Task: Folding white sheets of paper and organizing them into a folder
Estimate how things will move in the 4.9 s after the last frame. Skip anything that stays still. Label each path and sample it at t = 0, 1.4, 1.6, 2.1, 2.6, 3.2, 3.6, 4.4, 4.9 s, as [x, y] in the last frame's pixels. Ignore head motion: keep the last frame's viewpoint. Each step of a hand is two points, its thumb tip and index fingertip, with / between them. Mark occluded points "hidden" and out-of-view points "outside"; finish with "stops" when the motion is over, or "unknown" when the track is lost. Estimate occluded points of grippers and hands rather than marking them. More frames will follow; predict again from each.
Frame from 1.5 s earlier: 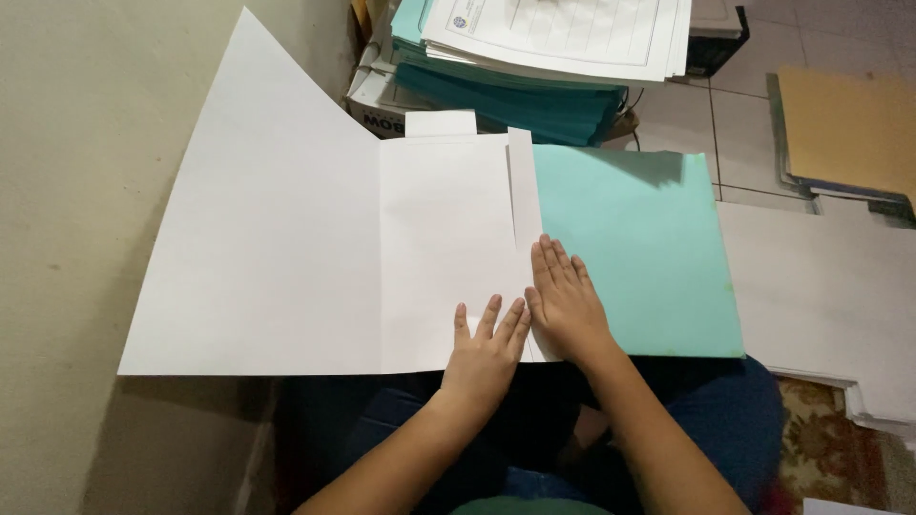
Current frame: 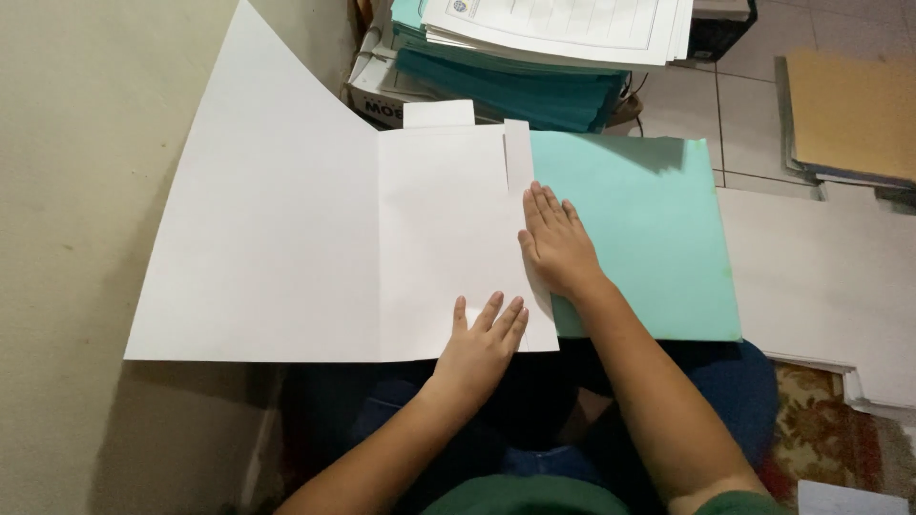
white paper folder sheet: [372, 243] [371, 255] [373, 256] [371, 261] [375, 256] [385, 256] [560, 329] [527, 243] [526, 246]
left hand: [506, 346]/[527, 314] [528, 201]/[532, 172] [524, 215]/[526, 183] [521, 212]/[524, 182] [532, 204]/[531, 166] [544, 368]/[566, 345] [609, 511]/[621, 514] [417, 202]/[406, 175] [470, 231]/[473, 200]
right hand: [521, 231]/[526, 196] [530, 243]/[532, 204] [528, 258]/[531, 219] [527, 187]/[527, 157] [538, 290]/[537, 252] [544, 193]/[544, 167] [680, 235]/[676, 215] [632, 241]/[656, 221] [532, 269]/[552, 242]

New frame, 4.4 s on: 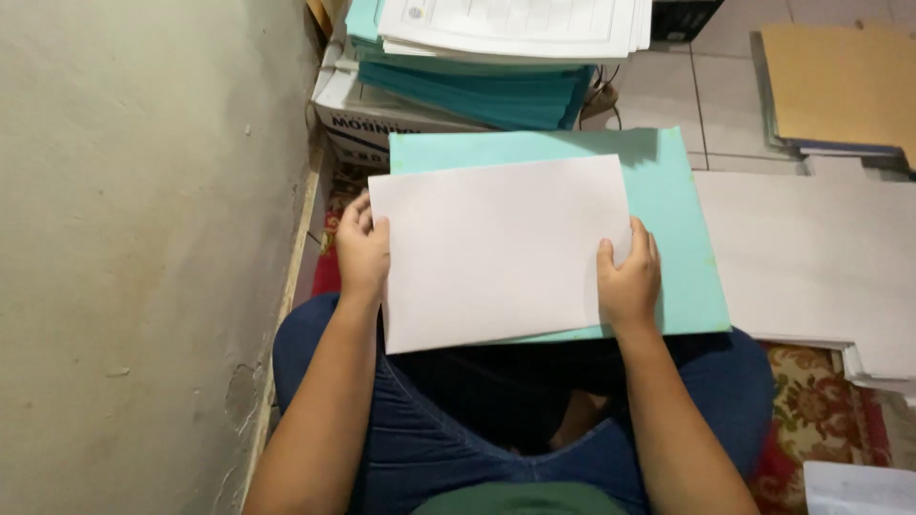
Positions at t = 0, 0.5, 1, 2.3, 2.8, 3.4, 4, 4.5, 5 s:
left hand: [385, 222]/[372, 195] [443, 246]/[443, 215] [492, 266]/[473, 220] [550, 244]/[521, 200] [549, 241]/[520, 199] [456, 228]/[431, 196] [500, 212]/[496, 180] [413, 238]/[371, 212] [474, 222]/[451, 189]
right hand: [609, 243]/[632, 219] [509, 279]/[528, 250] [534, 198]/[551, 171] [591, 260]/[612, 221] [591, 243]/[619, 211] [562, 217]/[586, 184] [500, 219]/[501, 184] [585, 229]/[604, 199] [548, 222]/[568, 185]

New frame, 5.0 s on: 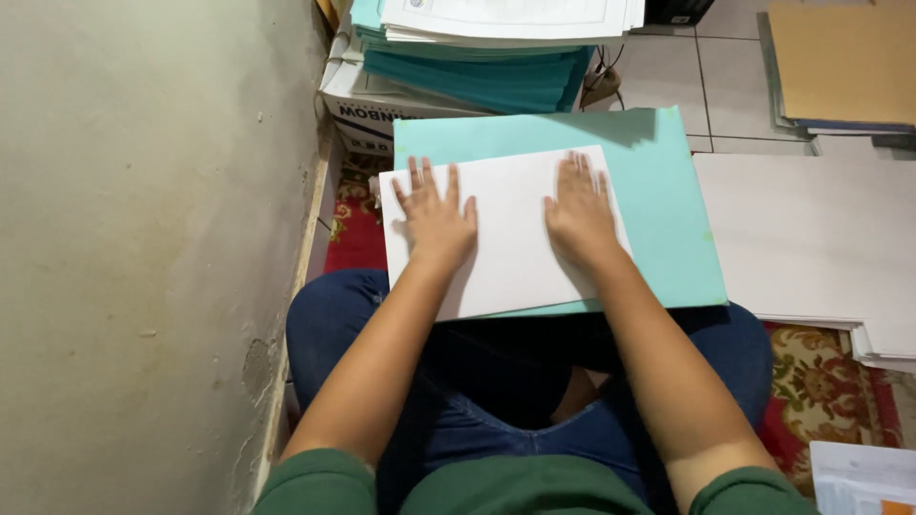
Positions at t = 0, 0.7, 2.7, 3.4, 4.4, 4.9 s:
left hand: [474, 200]/[451, 170] [428, 218]/[400, 189] unknown
right hand: [546, 199]/[566, 164] [579, 192]/[602, 161] [534, 202]/[546, 169] [539, 206]/[549, 174] [571, 224]/[602, 204] [628, 242]/[638, 207]

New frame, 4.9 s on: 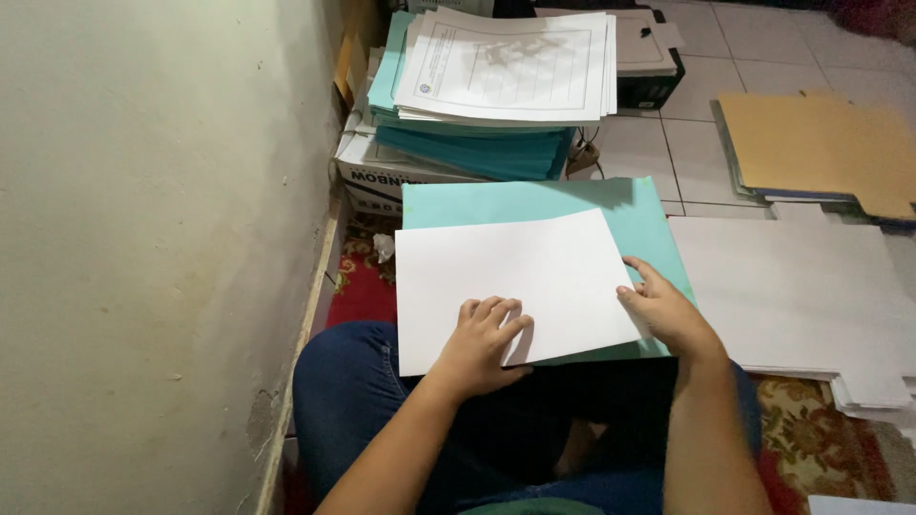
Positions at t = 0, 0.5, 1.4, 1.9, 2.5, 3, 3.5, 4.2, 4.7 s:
white paper folder sheet: [512, 292] [478, 205] [561, 219] [512, 76] [498, 104] stops
left hand: [523, 373]/[531, 323] [447, 323]/[461, 326] [455, 280]/[501, 283] [530, 281]/[526, 276] [536, 293]/[533, 285] [592, 313]/[596, 294] [651, 293]/[661, 282] stops
right hand: [621, 291]/[627, 261] [552, 427]/[530, 402] [596, 305]/[602, 300] [531, 104]/[537, 100] [506, 199]/[510, 212] [622, 358]/[624, 339] [739, 353]/[742, 345] [703, 355]/[720, 339] [714, 353]/[719, 344]

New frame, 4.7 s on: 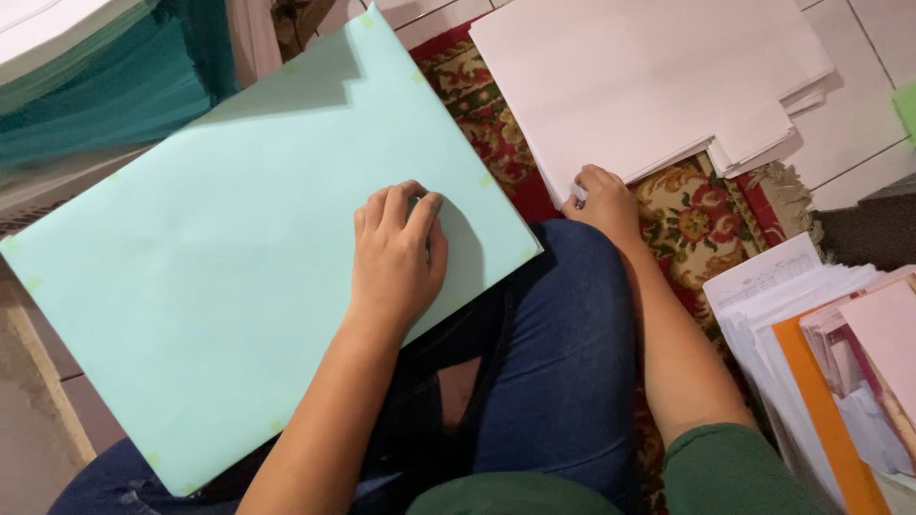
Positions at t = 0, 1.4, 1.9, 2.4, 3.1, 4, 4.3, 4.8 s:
white paper folder sheet: [651, 79] [635, 89] [631, 94] [712, 12] [212, 335] outside [80, 403] [118, 350]
right hand: [575, 199]/[578, 184] [576, 204]/[573, 188] [574, 203]/[572, 188] [726, 82]/[725, 86] outside [305, 401]/[285, 409] [284, 400]/[282, 403] [288, 359]/[300, 350]

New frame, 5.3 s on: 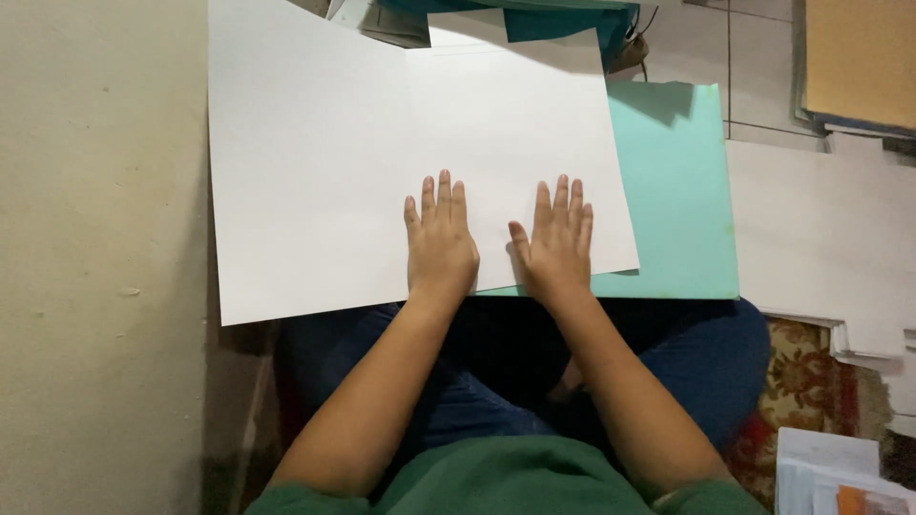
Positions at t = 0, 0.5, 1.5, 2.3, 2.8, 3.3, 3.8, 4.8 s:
left hand: [453, 231]/[461, 186] [455, 231]/[466, 187] [479, 226]/[483, 199] [478, 226]/[490, 197] [467, 225]/[480, 197] [468, 224]/[478, 198] [466, 222]/[476, 198] [497, 225]/[486, 199]
right hand: [508, 224]/[535, 190] [503, 218]/[532, 176] [683, 212]/[734, 205] [490, 243]/[507, 197] [491, 239]/[507, 190] [497, 231]/[515, 182] [508, 222]/[531, 177] [572, 215]/[598, 181]

